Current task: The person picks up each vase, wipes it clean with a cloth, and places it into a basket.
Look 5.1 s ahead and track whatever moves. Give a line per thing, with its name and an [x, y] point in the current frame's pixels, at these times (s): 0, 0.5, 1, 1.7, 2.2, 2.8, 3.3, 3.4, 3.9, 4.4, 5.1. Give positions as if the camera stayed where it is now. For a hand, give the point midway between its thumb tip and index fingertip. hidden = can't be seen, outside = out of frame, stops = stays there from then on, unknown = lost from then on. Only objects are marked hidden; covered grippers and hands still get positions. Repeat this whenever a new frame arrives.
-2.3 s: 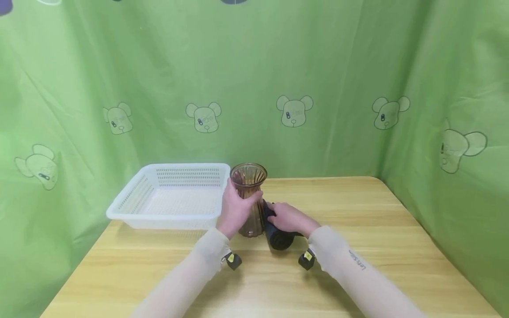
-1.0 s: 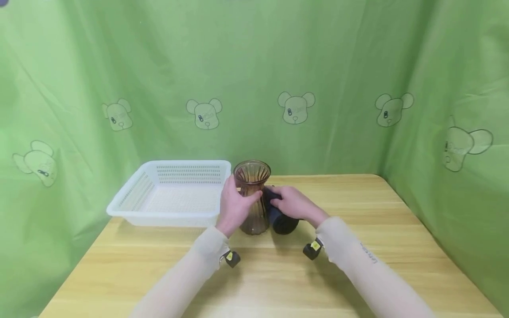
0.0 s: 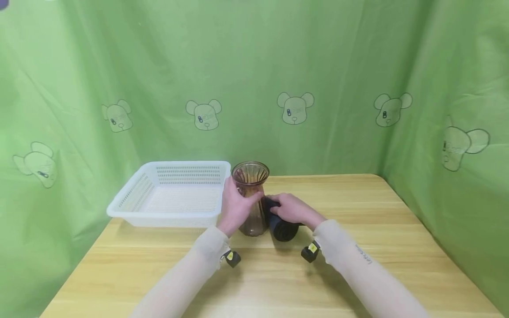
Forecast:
dark cloth: [281, 222] [278, 205] [279, 227] [279, 206] [280, 226] [279, 205] [280, 228] [281, 227] [280, 204] [281, 222] [281, 203]
right hand: [279, 201] [278, 185] [279, 206] [279, 187] [281, 205] [278, 185] [282, 208] [281, 206] [279, 183] [281, 204] [280, 182]

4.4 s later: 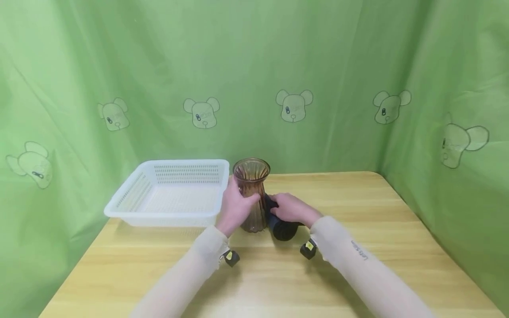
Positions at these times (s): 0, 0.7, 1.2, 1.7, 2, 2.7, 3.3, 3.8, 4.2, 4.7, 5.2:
dark cloth: [281, 221] [280, 202] [280, 223] [279, 203] [278, 209] [280, 209] [279, 216] [281, 216] [279, 203] [280, 222] [279, 203]
right hand: [280, 202] [279, 181] [279, 201] [278, 183] [277, 188] [279, 189] [279, 196] [279, 195] [278, 184] [280, 202] [279, 183]

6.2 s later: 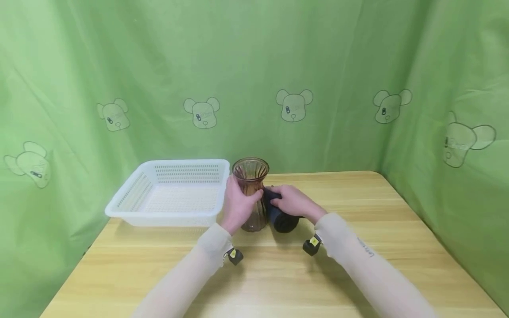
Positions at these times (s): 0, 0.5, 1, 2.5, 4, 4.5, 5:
dark cloth: [280, 213] [279, 208] [278, 224] [277, 202] [280, 212] [281, 219] [278, 204]
right hand: [279, 193] [278, 186] [278, 202] [276, 181] [280, 192] [281, 198] [280, 182]

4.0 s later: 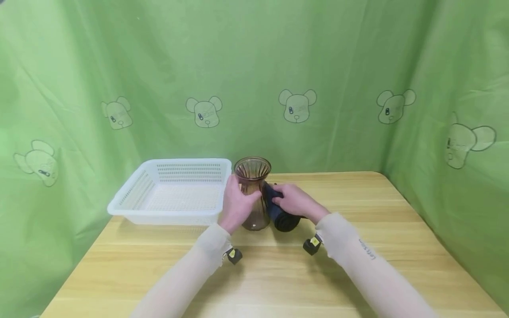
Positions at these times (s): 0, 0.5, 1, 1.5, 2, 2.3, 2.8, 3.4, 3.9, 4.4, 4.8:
dark cloth: [282, 212] [283, 218] [280, 204] [281, 224] [281, 203] [282, 208] [282, 221] [279, 205] [281, 222] [280, 201] [280, 218]
right hand: [281, 192] [283, 197] [281, 181] [282, 203] [281, 182] [281, 189] [282, 200] [280, 184] [281, 200] [280, 180] [280, 197]

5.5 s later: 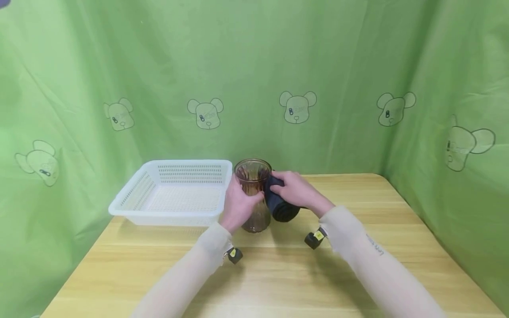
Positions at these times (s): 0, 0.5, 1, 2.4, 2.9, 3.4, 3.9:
brown ribbed glass vase: [254, 195] [253, 196] [253, 196] [248, 186] [210, 174] [176, 169] [172, 162]
dark cloth: [281, 201] [281, 224] [279, 205] [284, 221] [264, 225] stops
left hand: [267, 181] [269, 180] [265, 181] [265, 171] [229, 155] [196, 148] [194, 146]
right hand: [281, 180] [281, 203] [280, 183] [283, 189] [257, 176] [234, 178] [238, 183]

